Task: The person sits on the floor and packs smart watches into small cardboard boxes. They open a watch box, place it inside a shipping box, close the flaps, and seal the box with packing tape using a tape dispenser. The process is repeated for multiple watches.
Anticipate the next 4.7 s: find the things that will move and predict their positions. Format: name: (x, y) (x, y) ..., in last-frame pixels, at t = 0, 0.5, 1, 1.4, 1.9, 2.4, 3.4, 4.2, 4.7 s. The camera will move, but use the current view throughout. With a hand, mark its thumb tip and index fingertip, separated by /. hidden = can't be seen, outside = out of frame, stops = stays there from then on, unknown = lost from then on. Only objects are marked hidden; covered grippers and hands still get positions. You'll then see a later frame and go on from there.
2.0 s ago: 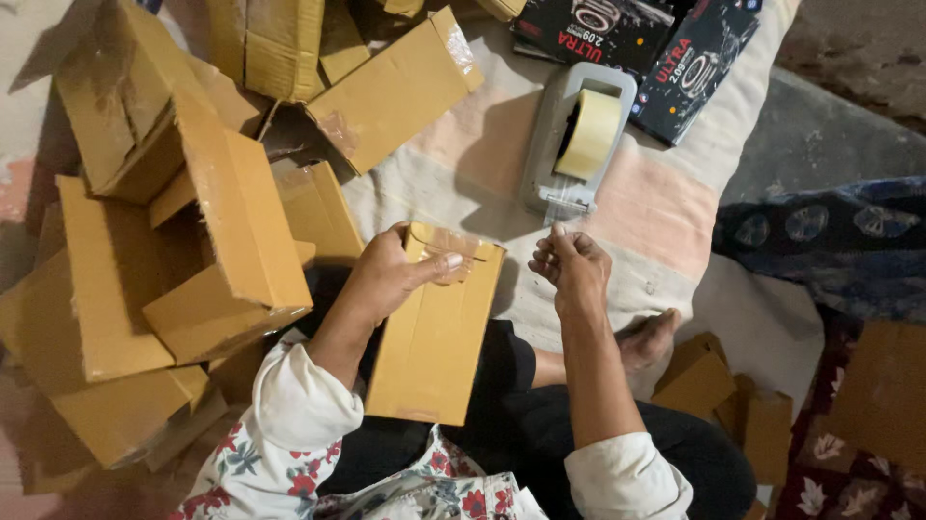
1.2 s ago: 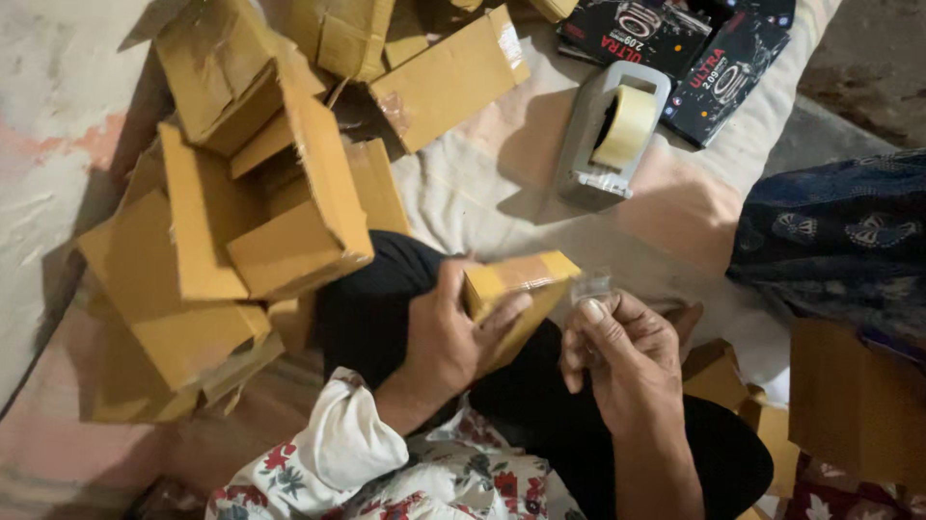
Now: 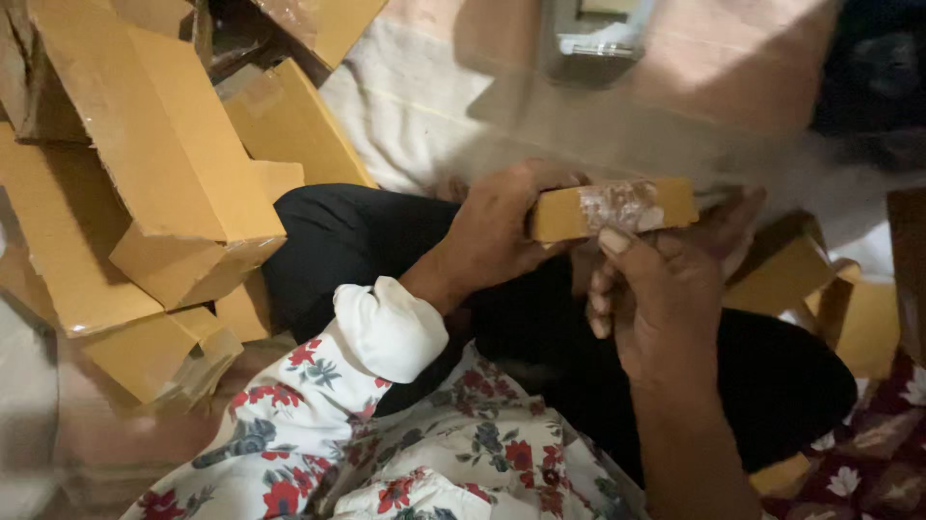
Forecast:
taped flat cardboard box: (613, 212) (575, 179) (584, 180) (596, 177) (562, 211) (556, 249) (608, 143) (601, 143) (551, 124)
strip of clear tape: (619, 207) (570, 183) (580, 167) hidden hidden hidden hidden hidden hidden
left hand: (582, 236)/(575, 176) (552, 197)/(602, 170) (530, 216)/(604, 158) (584, 186)/(606, 145) (569, 201)/(532, 113) (597, 189)/(532, 174) (592, 106)/(542, 70) (585, 107)/(555, 58) (502, 122)/(517, 100)
right hand: (614, 237)/(613, 258) (577, 212)/(573, 227) (562, 215)/(572, 210) (568, 179)/(584, 155) (587, 206)/(599, 195) (584, 228)/(591, 232) (625, 132)/(698, 111) (544, 177)/(587, 99) (572, 163)/(580, 119)

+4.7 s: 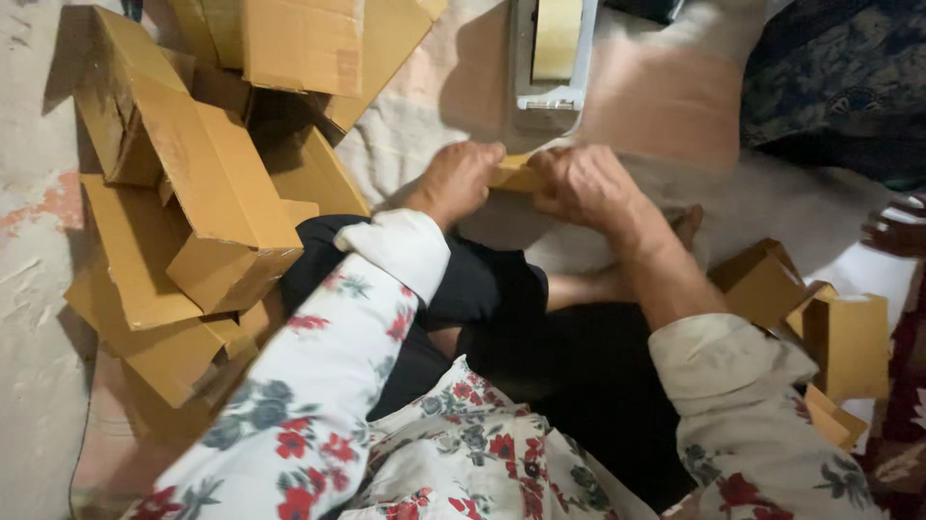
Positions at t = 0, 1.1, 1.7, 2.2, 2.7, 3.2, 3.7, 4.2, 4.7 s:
taped flat cardboard box: (521, 173) (539, 181) (537, 185) (527, 191) (560, 286) outside hidden hidden hidden
left hand: (483, 177)/(493, 159) (529, 136)/(489, 162) (478, 149)/(466, 178) (475, 140)/(464, 164) (473, 180)/(509, 189) (486, 196)/(494, 201) (444, 169)/(454, 177) (392, 123)/(403, 133) (407, 124)/(416, 135)
right hand: (540, 201)/(542, 166) (583, 160)/(618, 152) (601, 180)/(615, 177) (590, 180)/(610, 169) (640, 316)/(627, 317) (778, 329)/(760, 324) (818, 265)/(818, 262) (518, 261)/(520, 253) (587, 93)/(584, 112)

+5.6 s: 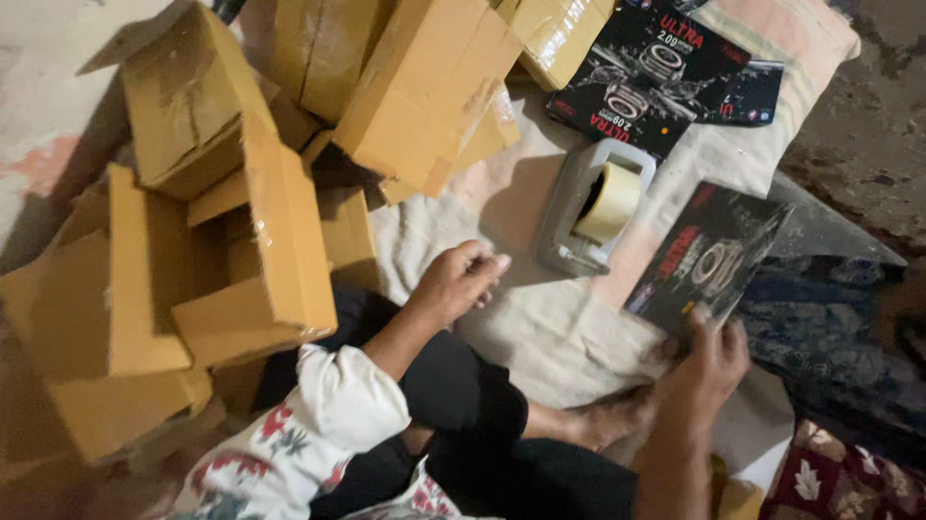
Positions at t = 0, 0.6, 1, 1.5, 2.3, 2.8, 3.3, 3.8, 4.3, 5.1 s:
black watch box lid: (706, 263) (431, 441) (401, 468) (381, 497) outside (494, 510) outside outside outside outside
white tray with smart watch: (706, 266) (457, 407) (431, 434) (430, 444) (487, 455) (503, 406) (522, 412) (624, 370) (657, 358) (672, 371)
left hand: (505, 265)/(495, 274) (443, 437)/(439, 413) (405, 461)/(402, 440) (384, 459)/(403, 442) (473, 503)/(451, 472) (491, 429)/(472, 347) (485, 461)/(484, 355) (446, 412)/(480, 391) (452, 395)/(480, 391) outside/(525, 467)
right hand: (703, 314)/(697, 319) (438, 476)/(466, 414) (423, 471)/(459, 413) (458, 456)/(451, 430) (467, 484)/(483, 415) (521, 437)/(512, 389) (537, 439)/(531, 410) (619, 405)/(631, 372) (626, 383)/(648, 359) (640, 398)/(670, 381)

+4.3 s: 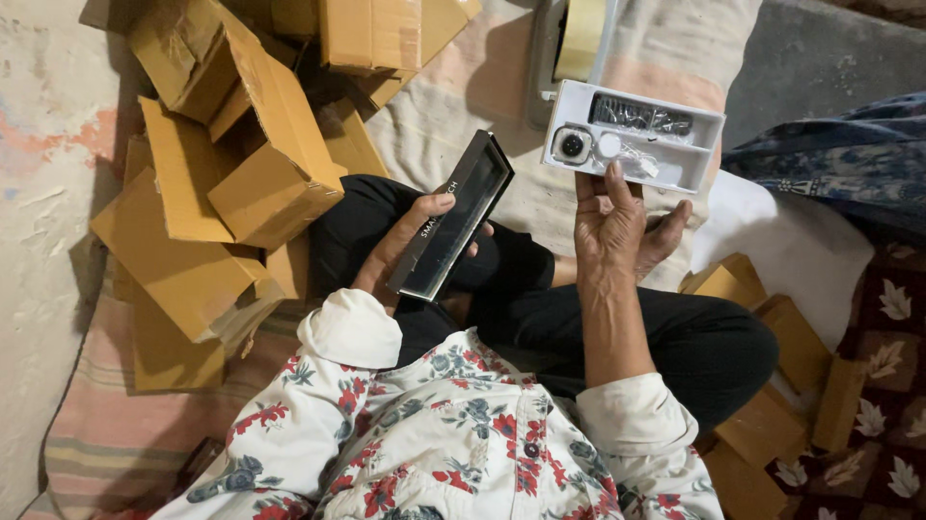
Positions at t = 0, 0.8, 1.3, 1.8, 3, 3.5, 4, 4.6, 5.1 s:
black watch box lid: (453, 217) (522, 290) (516, 309) stops
white tray with smart watch: (634, 139) (651, 146) (600, 161) (591, 154) (571, 173) (552, 191) (554, 218) (560, 233) (559, 223)
left hand: (449, 196)/(478, 202) (517, 329)/(537, 260) (509, 189)/(517, 153) (510, 182)/(542, 180) (523, 209)/(525, 221) (507, 204)/(509, 215) (516, 198)/(522, 214) (523, 218)/(521, 226) (517, 219)/(509, 229)
right hand: (612, 170)/(630, 149) (627, 178)/(655, 161) (600, 197)/(603, 177) (503, 227)/(543, 171) (515, 222)/(560, 148) (480, 316)/(514, 228) (499, 342)/(524, 266) (521, 288)/(570, 203) (502, 307)/(535, 218)

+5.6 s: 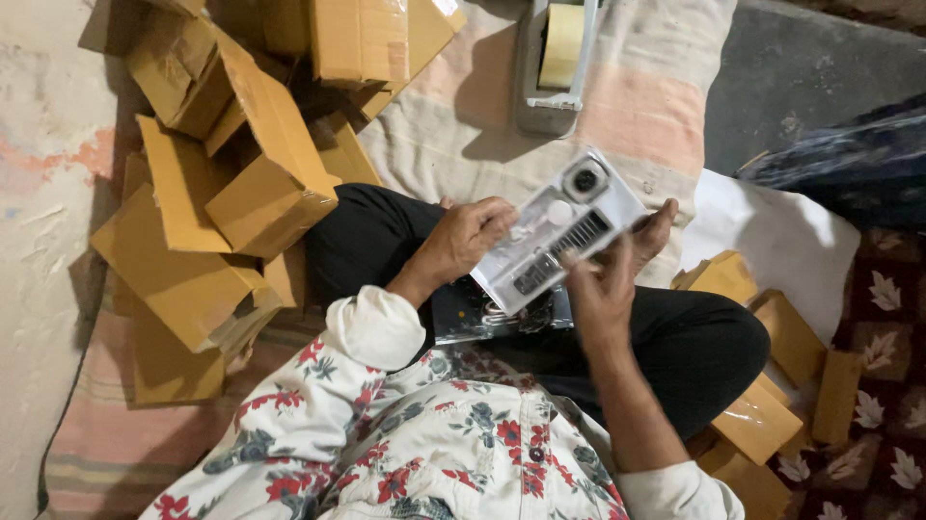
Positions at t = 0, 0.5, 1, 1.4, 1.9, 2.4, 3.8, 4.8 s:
black watch box lid: (499, 313) (497, 316) (515, 217) (592, 248) (581, 247) (549, 226) (631, 186) (678, 199)
white tray with smart watch: (558, 231) (617, 239) (634, 266) (578, 283) (577, 252) hidden hidden hidden
cardboard shipping box with flaps: (359, 40) (359, 40) (359, 40) (359, 40) (359, 40) (359, 40) (360, 73) (542, 184)
left hand: (514, 222)/(513, 225) (516, 275)/(495, 234) (507, 261)/(501, 175) (564, 295)/(561, 190) (572, 303)/(584, 197) (510, 261)/(549, 189) (319, 134)/(318, 97) (497, 169)/(479, 113)
right hand: (583, 251)/(603, 223) (649, 252)/(647, 238) (671, 272)/(667, 251) (591, 258)/(595, 228) (645, 248)/(673, 208) (602, 235)/(600, 228) (665, 234)/(659, 219) (698, 256)/(723, 250)

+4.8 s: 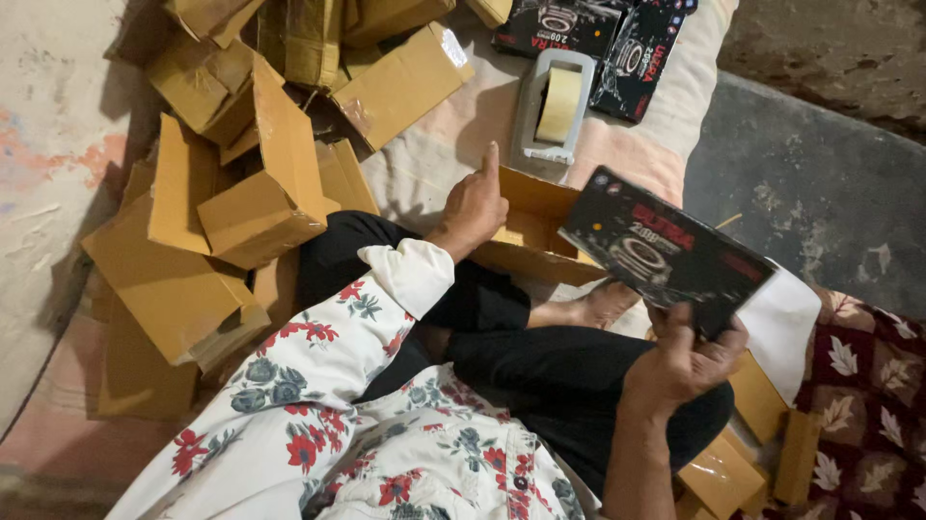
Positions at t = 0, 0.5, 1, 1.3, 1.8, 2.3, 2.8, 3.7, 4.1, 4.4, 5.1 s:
black watch box lid: (666, 253) (617, 266) (528, 234) (526, 228) (527, 221) (520, 220) (529, 213) (533, 209) (533, 209) (533, 209) hidden
cardboard shipping box with flaps: (538, 224) (541, 246) (535, 239) (536, 234) (538, 233) (540, 240) (532, 220) (523, 217) (531, 226) (527, 214) (528, 229)
left hand: (496, 204)/(483, 150) (494, 223)/(505, 192) (482, 219)/(483, 172) (507, 215)/(482, 185) (562, 264)/(581, 218) (567, 264)/(571, 233) (512, 264)/(537, 222) (505, 249)/(483, 206) (503, 268)/(500, 227) (510, 231)/(489, 166) (492, 266)/(567, 221)
right hand: (682, 308)/(706, 304) (638, 288)/(667, 288) (577, 265)/(597, 254) (566, 270)/(587, 255) (560, 288)/(554, 277) (571, 278)/(593, 257) (588, 258)/(582, 234) (563, 248)/(581, 223) (532, 257)/(560, 212) (557, 255)/(578, 237) (561, 264)/(599, 249)

